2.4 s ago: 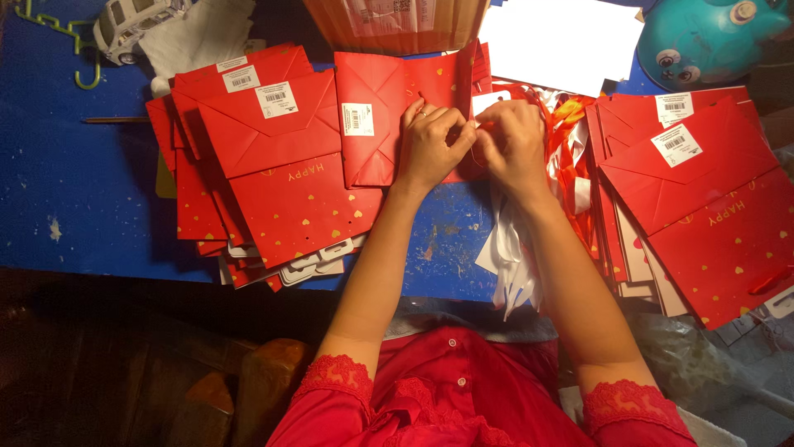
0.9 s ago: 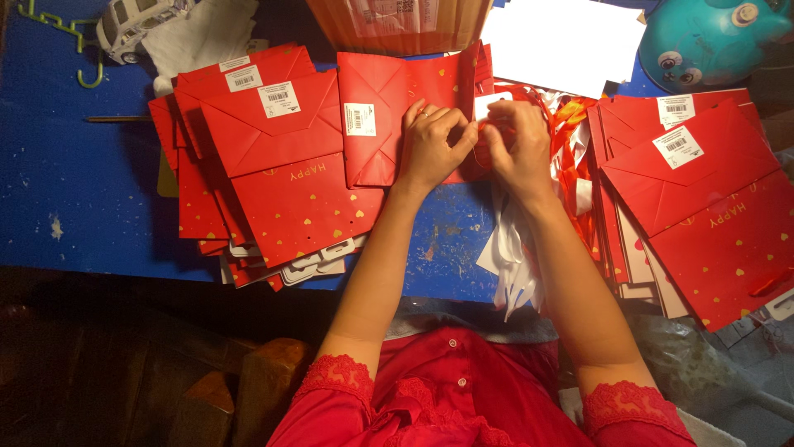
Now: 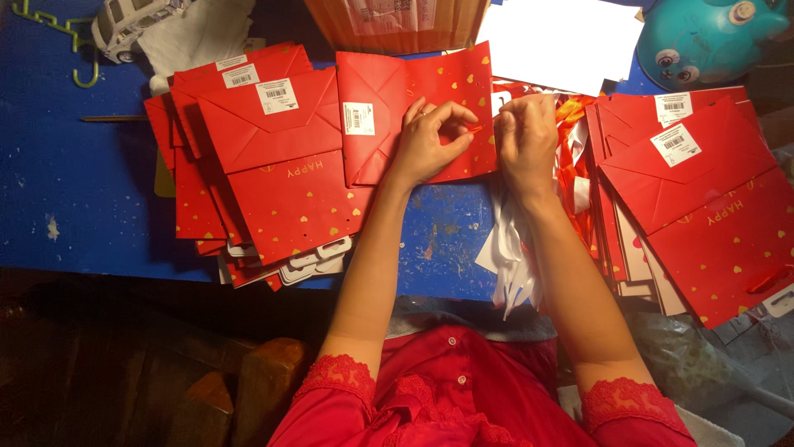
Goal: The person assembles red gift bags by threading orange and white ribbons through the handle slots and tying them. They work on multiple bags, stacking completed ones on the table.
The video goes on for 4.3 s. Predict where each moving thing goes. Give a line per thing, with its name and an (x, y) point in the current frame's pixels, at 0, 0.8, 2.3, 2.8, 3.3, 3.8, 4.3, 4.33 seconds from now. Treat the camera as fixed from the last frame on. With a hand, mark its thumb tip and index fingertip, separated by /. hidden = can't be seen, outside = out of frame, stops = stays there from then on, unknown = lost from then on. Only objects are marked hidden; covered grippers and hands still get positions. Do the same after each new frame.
red gift bag with gold hearts: (416, 117) (414, 116) (416, 115) (422, 113) (428, 108) (417, 110) (427, 92) (425, 113)
orange-red ribbon handle: (473, 129) (476, 127) (482, 125) (525, 122) (556, 133) (589, 146) stops
left hand: (471, 137)/(470, 124) (468, 128)/(467, 111) (475, 130)/(471, 116) (479, 120)/(475, 113) (492, 111)/(490, 104) (484, 93)/(477, 89) (398, 146)/(386, 147) (399, 151)/(387, 152)
right hand: (507, 113)/(508, 113) (490, 134)/(487, 110) (487, 133)/(488, 127) (544, 107)/(532, 100) (625, 89)/(634, 69) (480, 113)/(484, 100) (532, 168)/(526, 140) (528, 161)/(520, 138)

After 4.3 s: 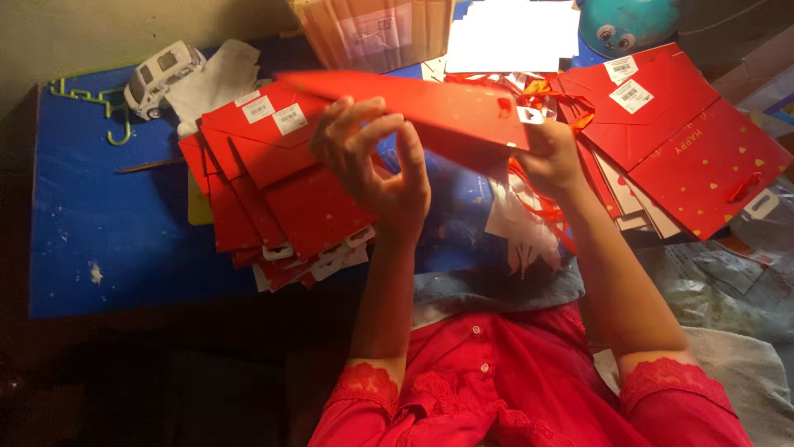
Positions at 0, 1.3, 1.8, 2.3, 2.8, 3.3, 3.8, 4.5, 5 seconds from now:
red gift bag with gold hearts: (416, 114) (406, 135) stops
orange-red ribbon handle: (504, 108) (447, 121) (447, 126) (449, 144) (449, 138) (454, 145) (450, 141) (437, 125) (439, 121)
left hand: (405, 121)/(397, 120) (455, 114)/(448, 121) (451, 119)/(450, 125) (457, 114)/(452, 122) (448, 108)/(451, 111) (453, 110)/(441, 102) (450, 106)/(446, 112) (437, 96)/(435, 101) (431, 93)/(430, 101)
right hand: (513, 137)/(501, 119) (463, 115)/(456, 104) (459, 117)/(453, 107) (460, 112)/(458, 95) (460, 110)/(463, 81) (460, 117)/(461, 83) (463, 112)/(467, 79) (464, 109)/(457, 106) (463, 106)/(460, 111)

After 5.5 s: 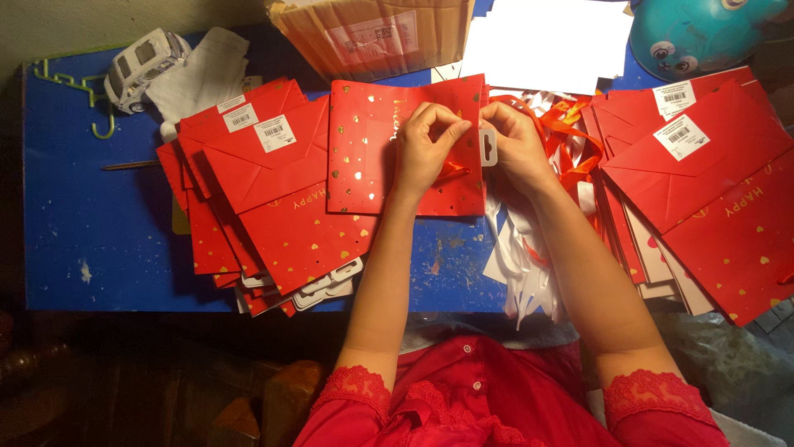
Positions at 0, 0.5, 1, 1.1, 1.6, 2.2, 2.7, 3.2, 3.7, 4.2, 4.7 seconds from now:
red gift bag with gold hearts: (406, 147) (411, 145) (412, 145) (412, 144) (413, 144) (415, 144) (415, 142) (415, 143) (416, 144) (412, 141) (427, 128)
orange-red ribbon handle: (450, 155) (447, 144) (443, 133) (443, 134) (446, 134) (443, 134) (449, 135) (450, 135) (452, 136) (427, 135) (412, 111)
left hand: (468, 121)/(458, 120) (465, 123)/(455, 110) (456, 112)/(449, 102) (460, 117)/(453, 110) (460, 114)/(452, 117) (458, 112)/(448, 114) (465, 122)/(455, 122) (466, 120)/(453, 120) (470, 123)/(465, 115) (439, 108)/(425, 93) (485, 138)/(471, 128)
right hand: (479, 119)/(475, 124) (480, 120)/(476, 121) (478, 122)/(474, 114) (476, 128)/(474, 116) (479, 123)/(479, 118) (478, 119)/(477, 119) (477, 121)/(477, 121) (477, 120)/(479, 122) (479, 123)/(478, 124) (483, 116)/(478, 106) (526, 104)/(496, 103)

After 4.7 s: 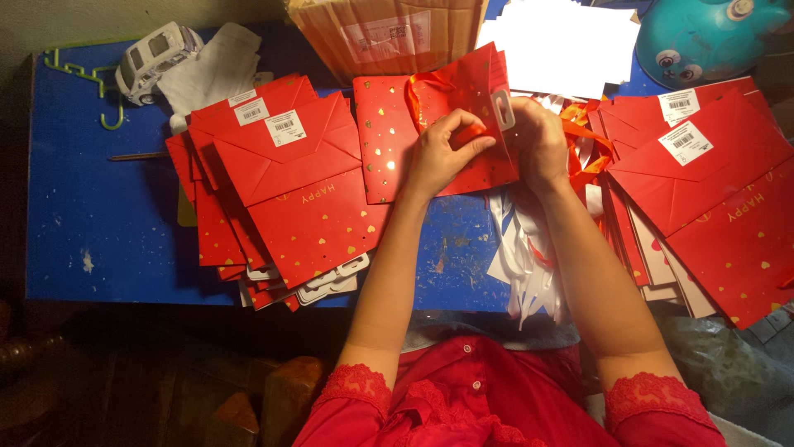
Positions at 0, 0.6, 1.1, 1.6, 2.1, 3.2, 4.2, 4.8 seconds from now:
left hand: (491, 140)/(477, 130) (477, 130)/(467, 131) (477, 138)/(466, 136) stops
right hand: (532, 108)/(503, 106) (491, 150)/(487, 133) (487, 136)/(488, 131) (486, 141)/(479, 135) (491, 136)/(479, 119) (490, 132)/(494, 133) (486, 143)/(489, 130) (505, 119)/(507, 116)

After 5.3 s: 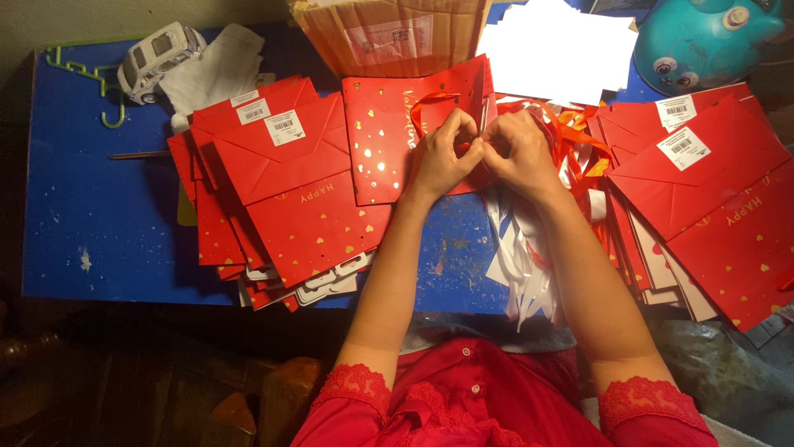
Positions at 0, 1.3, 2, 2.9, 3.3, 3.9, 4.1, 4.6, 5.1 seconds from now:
orange-red ribbon handle: (418, 119) (466, 128) (478, 129) (509, 111) (511, 111) (520, 113) (531, 106) stops
right hand: (482, 146)/(490, 142) (498, 134)/(503, 130) (482, 150)/(490, 144) (483, 149)/(487, 142) (487, 140)/(504, 138) (489, 151)/(484, 138) (491, 141)/(491, 130) (484, 157)/(486, 138) (488, 147)/(482, 136)

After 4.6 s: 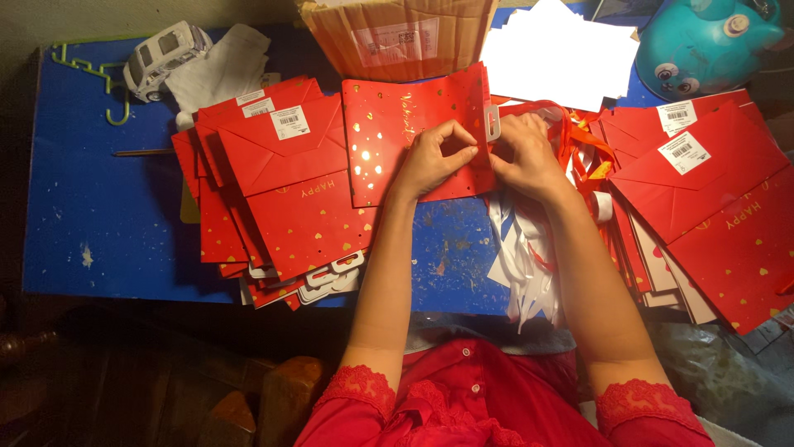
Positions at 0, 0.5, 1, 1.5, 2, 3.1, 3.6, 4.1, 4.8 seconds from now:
red gift bag with gold hearts: (418, 137) (420, 137) (418, 137) (425, 134) (422, 130) (437, 165) (313, 162) (313, 186) (313, 186)
orange-red ribbon handle: (533, 109) (535, 109) (536, 109) (619, 104) (568, 181) hidden hidden hidden hidden
left hand: (475, 150)/(470, 147) (473, 149)/(471, 146) (474, 150)/(470, 148) (489, 138)/(475, 126) (487, 122)/(473, 76) (489, 217)/(486, 200) (376, 271)/(329, 273) (365, 256)/(339, 244) (553, 262)/(563, 246)
right hand: (486, 160)/(488, 141) (490, 150)/(485, 138) (493, 151)/(490, 134) (628, 96)/(632, 93) (631, 136)/(639, 114) (518, 196)/(514, 163) (388, 239)/(353, 233) (382, 256)/(363, 243) (741, 284)/(780, 270)

